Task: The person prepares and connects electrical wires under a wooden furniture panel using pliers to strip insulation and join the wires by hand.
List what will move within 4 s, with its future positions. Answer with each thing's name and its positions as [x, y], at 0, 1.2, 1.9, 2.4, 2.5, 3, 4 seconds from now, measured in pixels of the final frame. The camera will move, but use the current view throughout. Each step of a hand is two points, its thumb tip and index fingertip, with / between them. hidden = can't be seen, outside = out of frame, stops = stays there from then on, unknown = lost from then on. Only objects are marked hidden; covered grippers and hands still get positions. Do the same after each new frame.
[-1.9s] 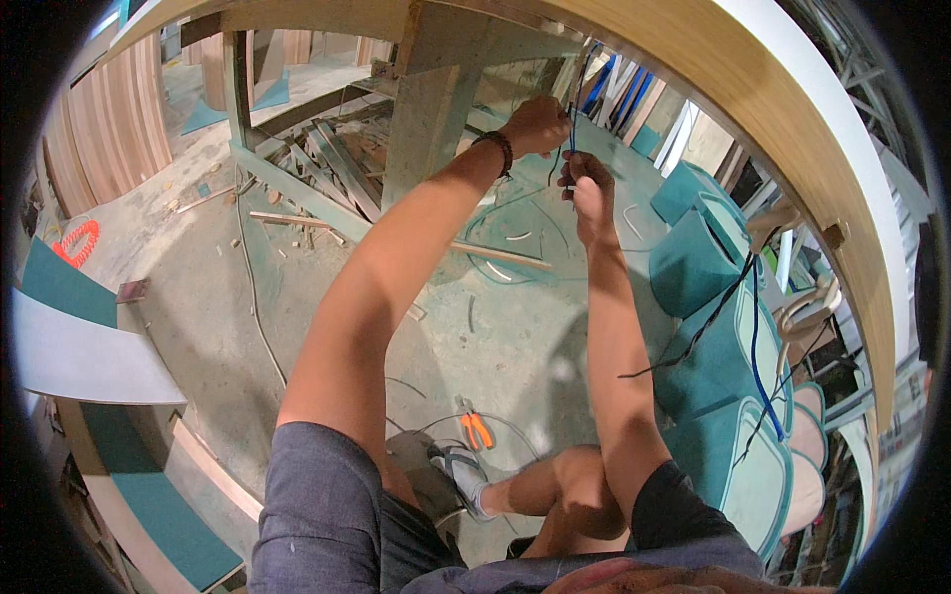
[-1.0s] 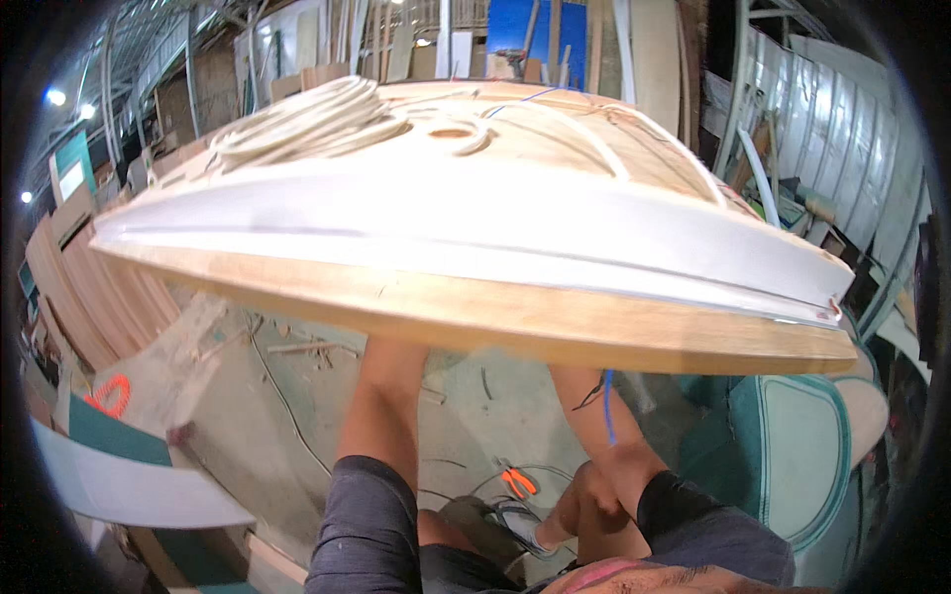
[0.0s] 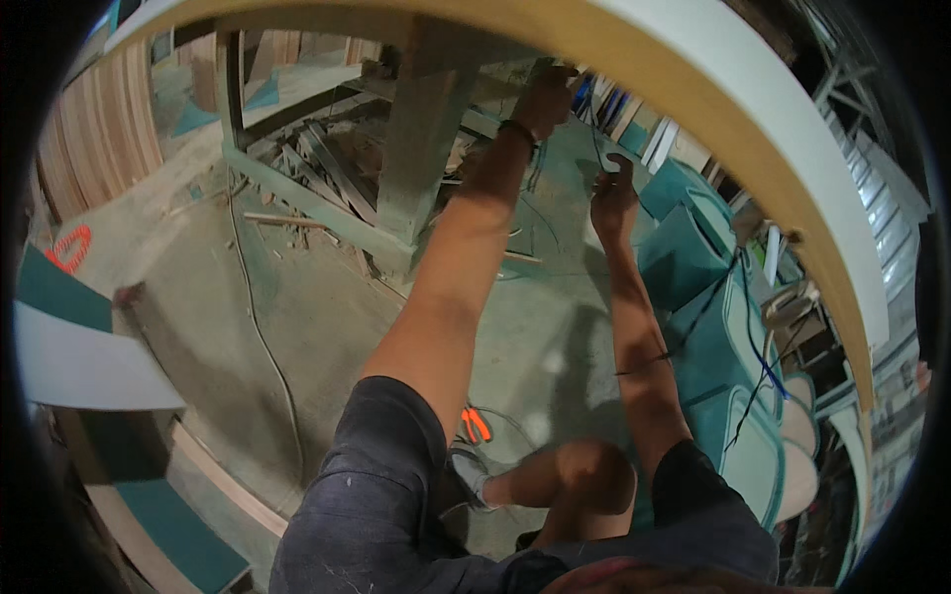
blue and black wire pair: [588, 119] [575, 118] [571, 102] [574, 117] [560, 117] [539, 143] [553, 136]
left hand: [563, 79]/[567, 80] [575, 106]/[571, 95] [558, 94]/[542, 80] [567, 112]/[559, 108] [559, 111]/[557, 112] [543, 130]/[545, 125] [548, 119]/[542, 126]
right hand: [602, 179]/[605, 168] [595, 129]/[597, 129] [585, 100]/[595, 85] [588, 113]/[598, 109] [581, 120]/[585, 120] [542, 161]/[536, 165] [562, 168]/[558, 158]

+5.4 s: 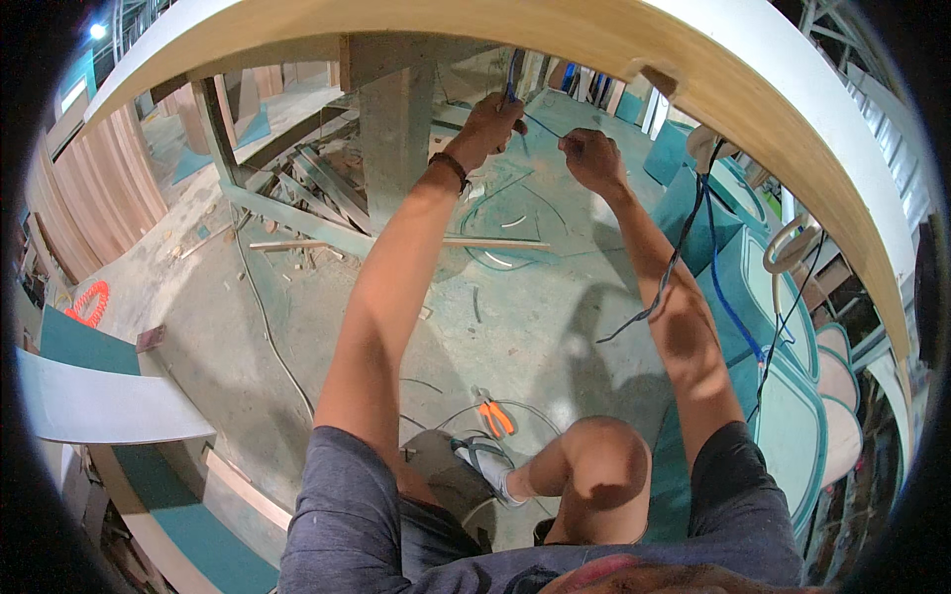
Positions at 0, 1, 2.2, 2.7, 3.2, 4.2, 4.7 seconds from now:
blue and black wire pair: [523, 113] [521, 126] [528, 124] [524, 118] [535, 127] [521, 134] [496, 123]
left hand: [521, 110]/[521, 111] [525, 113]/[531, 126] [520, 124]/[527, 129] [533, 126]/[529, 138] [524, 126]/[534, 129] [519, 143]/[516, 150] [496, 140]/[496, 143]
right hand: [568, 142]/[566, 144] [506, 181]/[497, 186] [536, 158]/[526, 160] [537, 160]/[538, 164] [544, 141]/[534, 162] [524, 177]/[527, 180] [502, 301]/[502, 297]

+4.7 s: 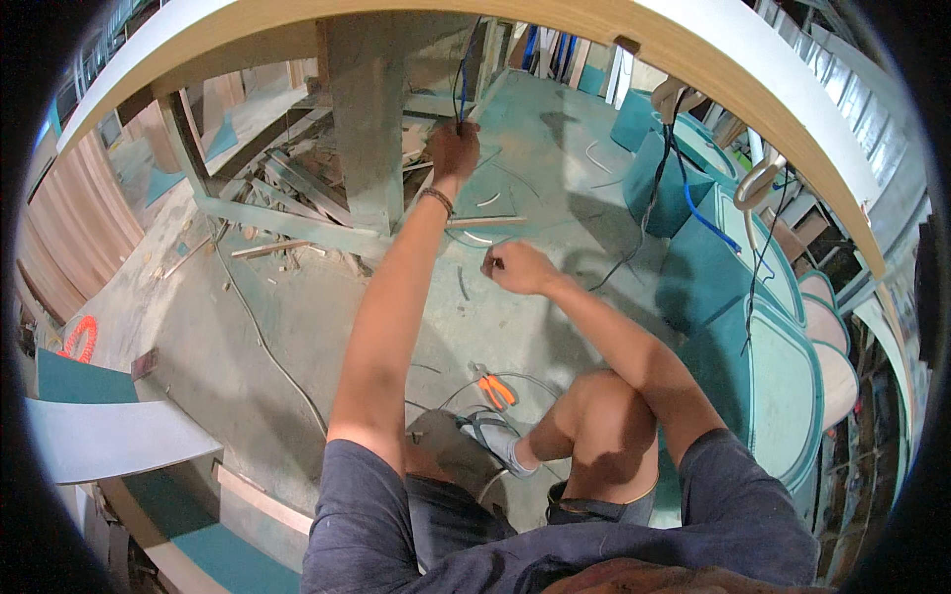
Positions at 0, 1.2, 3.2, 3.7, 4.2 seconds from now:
blue and black wire pair: [461, 104] [444, 103] [487, 118] stops
left hand: [464, 118]/[464, 121] [457, 154]/[450, 149] unknown
right hand: [487, 272]/[486, 269] [522, 300]/[524, 299] [815, 251]/[827, 207] [856, 216]/[864, 154] [872, 228]/[872, 147]

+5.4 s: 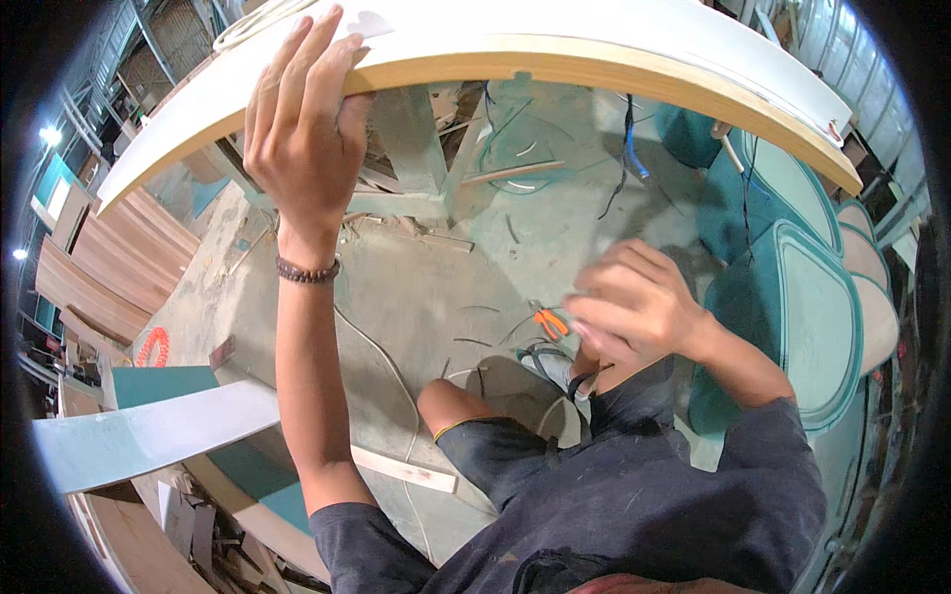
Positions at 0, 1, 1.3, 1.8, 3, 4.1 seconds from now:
blue and black wire pair: [487, 104] [485, 60] [475, 59] [466, 65] [498, 32] [483, 38]
left hand: [350, 76]/[363, 41] [324, 148]/[299, 123] [361, 261]/[353, 241] [421, 182]/[418, 172] [456, 45]/[457, 41] [471, 44]/[474, 25]
right hand: [591, 312]/[583, 300] [480, 80]/[482, 77] [470, 81]/[469, 79] [462, 81]/[461, 84] [559, 40]/[542, 34] [509, 249]/[499, 240]

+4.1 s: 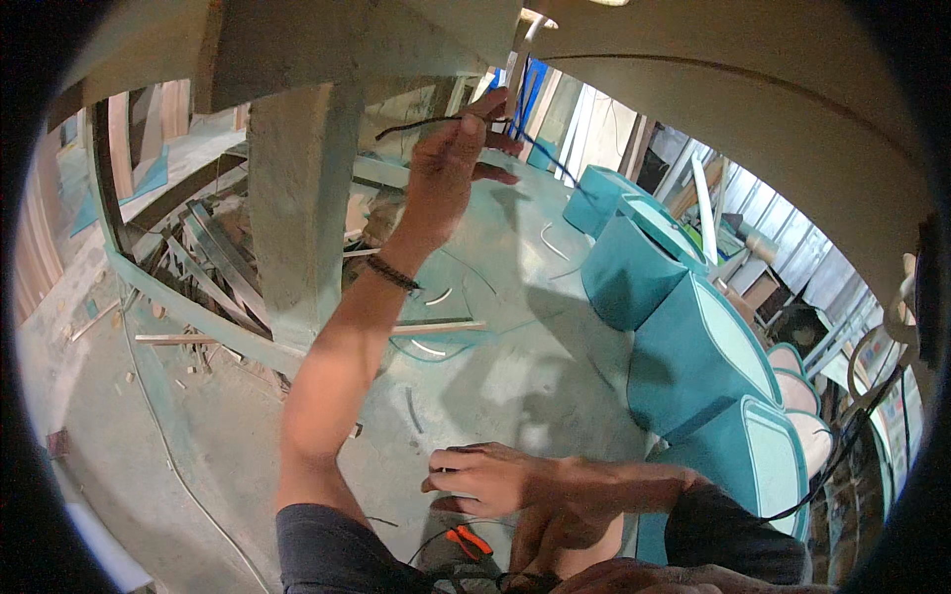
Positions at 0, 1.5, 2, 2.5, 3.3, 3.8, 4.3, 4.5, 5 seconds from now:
left hand: [488, 126]/[501, 95] [107, 242]/[76, 223] unknown
right hand: [449, 503]/[432, 486] outside outside outside [289, 577]/[288, 561] outside unknown

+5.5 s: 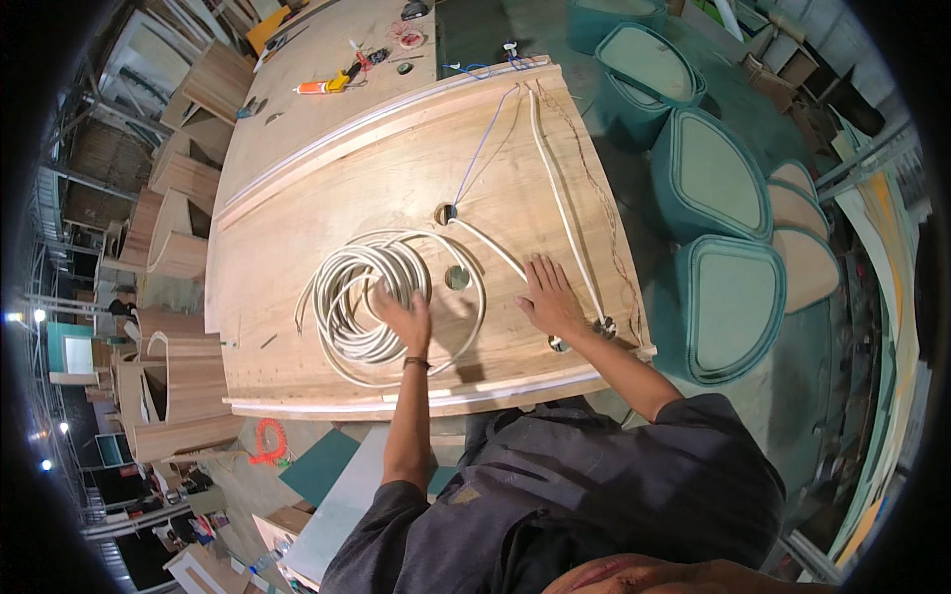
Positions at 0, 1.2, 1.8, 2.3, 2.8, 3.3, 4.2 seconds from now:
left hand: [418, 290]/[385, 277] [523, 141]/[499, 118] [520, 159]/[497, 130] [542, 306]/[533, 268] [415, 370]/[388, 358] [386, 396]/[363, 384] [297, 421]/[283, 416]
right hand: [522, 296]/[532, 263] [546, 204]/[559, 176] [557, 208]/[571, 185] [578, 265]/[581, 242] [557, 298]/[559, 266] [464, 331]/[455, 305] [381, 410]/[376, 395]

